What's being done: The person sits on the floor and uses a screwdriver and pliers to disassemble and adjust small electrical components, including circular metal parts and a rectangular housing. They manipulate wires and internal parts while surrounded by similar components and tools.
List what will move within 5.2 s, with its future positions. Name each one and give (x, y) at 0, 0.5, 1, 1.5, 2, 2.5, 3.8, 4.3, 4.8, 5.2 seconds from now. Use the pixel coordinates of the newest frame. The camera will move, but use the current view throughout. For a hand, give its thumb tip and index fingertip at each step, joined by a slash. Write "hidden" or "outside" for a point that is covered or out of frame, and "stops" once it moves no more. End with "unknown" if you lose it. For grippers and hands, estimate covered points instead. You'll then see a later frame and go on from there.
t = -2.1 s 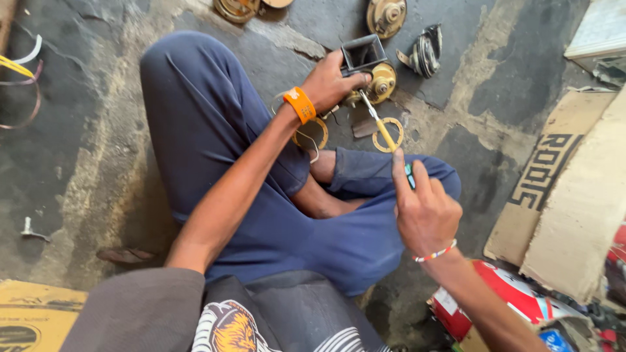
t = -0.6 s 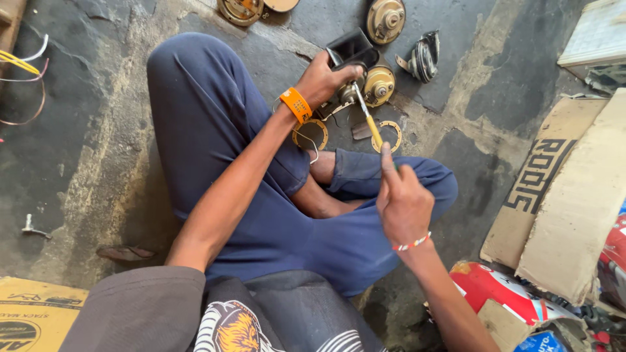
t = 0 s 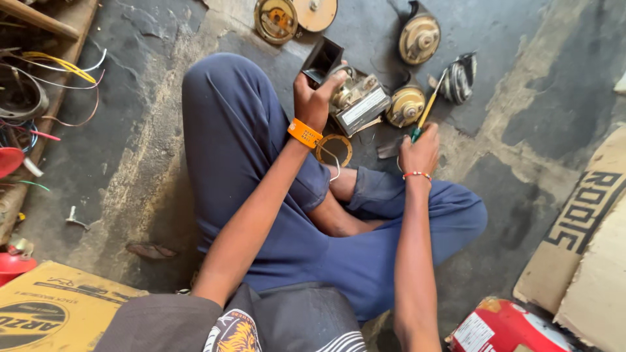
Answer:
left hand: (342, 74)/(339, 62) (342, 74)/(337, 67) (341, 75)/(339, 64) (343, 75)/(338, 69) (348, 78)/(341, 74) (347, 81)/(340, 76) (346, 80)/(338, 76) (346, 80)/(340, 67) (345, 80)/(339, 71) (344, 80)/(337, 73)
right hand: (409, 135)/(427, 126) (364, 138)/(367, 133) (367, 116)/(367, 109) stops

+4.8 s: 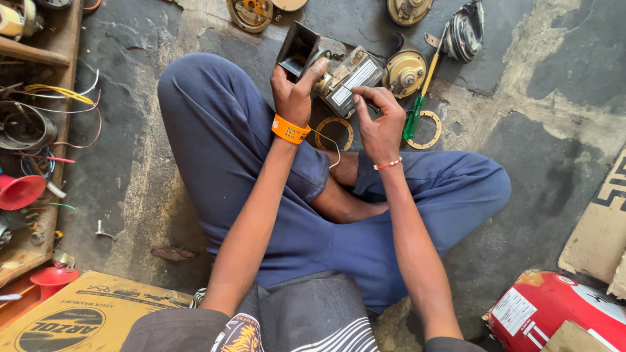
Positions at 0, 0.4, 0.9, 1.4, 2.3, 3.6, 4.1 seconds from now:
right hand: (356, 97)/(356, 90) (357, 97)/(356, 90) (355, 97)/(355, 91) (354, 99)/(354, 92) (356, 96)/(355, 90) (355, 96)/(354, 91) (419, 109)/(431, 107)

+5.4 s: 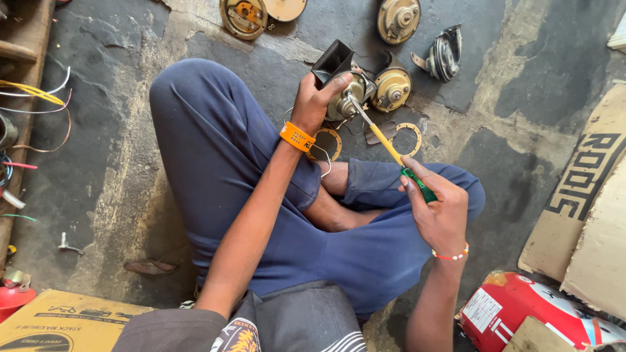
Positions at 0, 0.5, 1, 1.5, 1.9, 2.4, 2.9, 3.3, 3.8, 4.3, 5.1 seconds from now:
black trumpet horn with metal base: (339, 78) (339, 78) (346, 78) (348, 82) (349, 81) (349, 80) (349, 80) (348, 78) (317, 69) (294, 62) (301, 61)
green-handled screwdriver with yellow shaft: (390, 149) (396, 150) (397, 162) (382, 167) (377, 169) (376, 170) (378, 167) (375, 162) (440, 124) (409, 107) (412, 106)
left hand: (348, 77)/(355, 71) (346, 77)/(354, 72) (357, 90)/(360, 78) (359, 96)/(362, 82) (357, 96)/(361, 85) (358, 95)/(360, 85) (357, 93)/(357, 86) (358, 91)/(356, 85) (326, 73)/(330, 64) (310, 66)/(307, 56) (316, 66)/(307, 64)
right hand: (405, 180)/(406, 155) (411, 179)/(412, 157) (421, 187)/(405, 169) (408, 193)/(382, 175) (394, 194)/(376, 177) (381, 201)/(380, 174) (380, 199)/(386, 171) (379, 197)/(382, 166) (425, 151)/(432, 150) (391, 117)/(410, 107) (357, 103)/(356, 92)

